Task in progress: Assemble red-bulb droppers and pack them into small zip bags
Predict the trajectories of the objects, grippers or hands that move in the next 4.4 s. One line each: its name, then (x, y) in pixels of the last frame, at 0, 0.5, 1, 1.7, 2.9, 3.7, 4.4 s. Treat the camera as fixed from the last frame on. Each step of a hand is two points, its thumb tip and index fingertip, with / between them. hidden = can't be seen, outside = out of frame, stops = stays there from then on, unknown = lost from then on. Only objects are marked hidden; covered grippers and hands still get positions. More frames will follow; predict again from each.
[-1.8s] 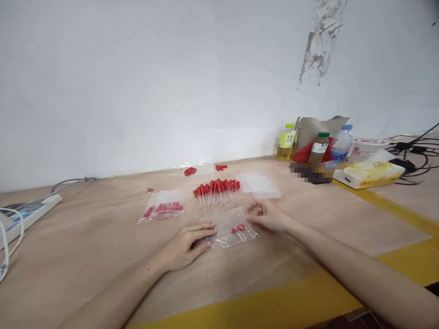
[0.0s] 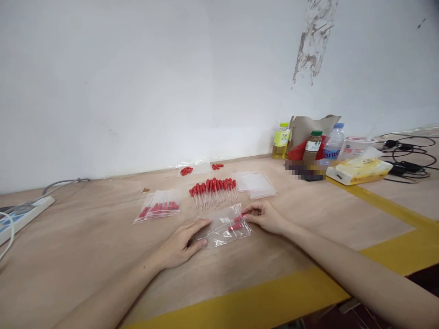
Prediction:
red-bulb dropper: (235, 221) (224, 222) stops
red-bulb dropper: hidden hidden (232, 182) (261, 196) (228, 228) stops
red-bulb dropper: hidden hidden hidden hidden hidden (237, 179) (263, 195)
left hand: (206, 241)/(213, 221) (205, 241)/(217, 232) (206, 241)/(215, 231) (205, 241)/(217, 229) (206, 241)/(215, 225) (205, 245)/(216, 231) unknown
right hand: (243, 217)/(243, 216) (246, 201)/(246, 201) (230, 181)/(230, 183) (267, 180)/(268, 184) (247, 197)/(248, 199) (231, 177)/(235, 180) (260, 193)/(267, 185)

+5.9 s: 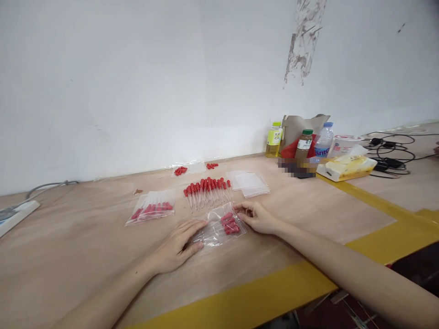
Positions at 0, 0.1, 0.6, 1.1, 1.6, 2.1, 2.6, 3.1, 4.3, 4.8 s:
clear zip bag: (220, 225) (220, 225) (220, 225) (222, 229) (223, 230) (222, 228) (221, 228) (222, 228) (156, 206) (162, 204)
red-bulb dropper: hidden hidden hidden (233, 176) (255, 195) (245, 201) (227, 219) (222, 220) hidden hidden
left hand: (201, 243)/(210, 223) (201, 243)/(210, 224) (201, 244)/(209, 224) (201, 245)/(211, 229) (201, 246)/(212, 229) (201, 244)/(210, 225) (201, 244)/(209, 221) (202, 244)/(209, 222) (160, 203)/(159, 198) (171, 199)/(170, 184)
right hand: (238, 216)/(231, 212) (238, 217)/(230, 214) (235, 183)/(234, 182) (228, 174)/(229, 176) (255, 191)/(260, 184) (251, 194)/(255, 193) (236, 218)/(235, 215) (238, 203)/(236, 203) (243, 188)/(243, 189) (258, 186)/(265, 182)

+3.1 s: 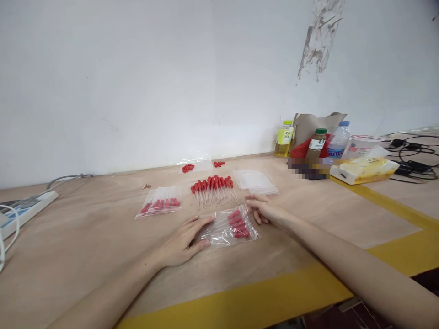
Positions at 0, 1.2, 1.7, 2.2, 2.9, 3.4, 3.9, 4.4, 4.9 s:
clear zip bag: (230, 226) (164, 201) (169, 199) (163, 199) stops
clear zip bag: hidden (250, 179) (253, 180) (253, 176) (209, 234) (225, 225) stops
red-bulb dropper: hidden hidden hidden hidden hidden hidden (230, 180) (261, 193) (261, 198)
left hand: (208, 241)/(216, 219) (168, 198)/(168, 193) (178, 195)/(178, 180) (173, 187)/(175, 186) (208, 226)/(211, 212) (223, 246)/(233, 229) (222, 239)/(228, 227) (214, 236)/(226, 227) (217, 239)/(224, 223)
right hand: (245, 202)/(243, 202) (251, 187)/(250, 188) (265, 186)/(273, 181) (266, 181)/(271, 183) (255, 225)/(253, 227) (236, 178)/(234, 182) (228, 172)/(229, 176) (266, 177)/(267, 179) (266, 186)/(266, 187)

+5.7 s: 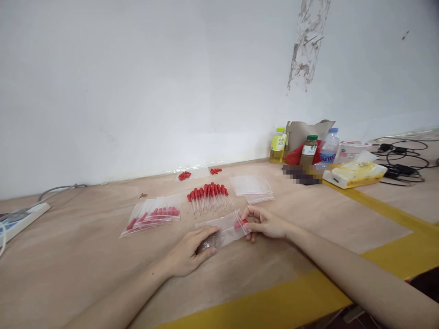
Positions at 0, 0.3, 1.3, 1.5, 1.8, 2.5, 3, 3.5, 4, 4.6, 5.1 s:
red-bulb dropper: (234, 227) (234, 231) (235, 238) stops
red-bulb dropper: hidden hidden hidden (234, 181) (261, 186) (251, 214) (235, 232) (234, 235) (234, 235) (234, 235) hidden
red-bulb dropper: hidden hidden hidden hidden hidden hidden hidden hidden (229, 190) (260, 205) (237, 226)
left hand: (215, 249)/(222, 228) (213, 247)/(221, 231) (211, 251)/(221, 243) (211, 251)/(221, 244) (211, 250)/(221, 243) (210, 250)/(217, 227) (212, 250)/(219, 230) (211, 248)/(222, 239) (210, 249)/(221, 240) (209, 247)/(220, 239) (211, 248)/(220, 230)
right hand: (245, 228)/(244, 221) (242, 229)/(242, 231) unknown

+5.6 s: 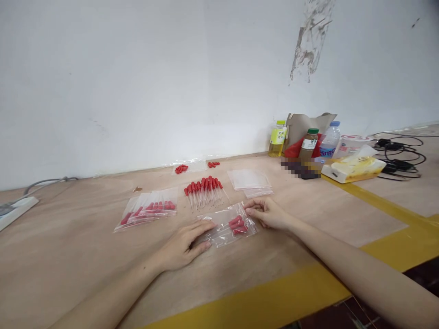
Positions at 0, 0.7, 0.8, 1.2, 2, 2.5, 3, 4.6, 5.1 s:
red-bulb dropper: hidden hidden (222, 189) (250, 181) (258, 200) (243, 212) (240, 213) (227, 218) (227, 218)

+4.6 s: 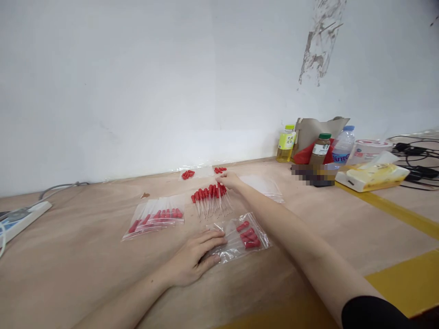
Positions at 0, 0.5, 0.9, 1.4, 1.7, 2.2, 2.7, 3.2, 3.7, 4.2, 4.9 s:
clear zip bag: (239, 238) (239, 237) (240, 236) (239, 236) (238, 235) (240, 236) (255, 237) (210, 230) (173, 207) stops
clear zip bag: hidden hidden hidden hidden hidden hidden hidden hidden (258, 186) (258, 182) (229, 255)
red-bulb dropper: hidden (277, 198) (267, 209) (258, 215) (245, 225) (240, 230) hidden hidden hidden hidden hidden
left hand: (219, 258)/(230, 242) (220, 259)/(231, 238) (219, 258)/(231, 238) (218, 257)/(230, 239) (219, 257)/(230, 238) (218, 256)/(232, 240) (218, 254)/(225, 229) (207, 220)/(210, 213) (183, 200)/(183, 194) (198, 230)/(201, 225) (219, 283)/(234, 259)

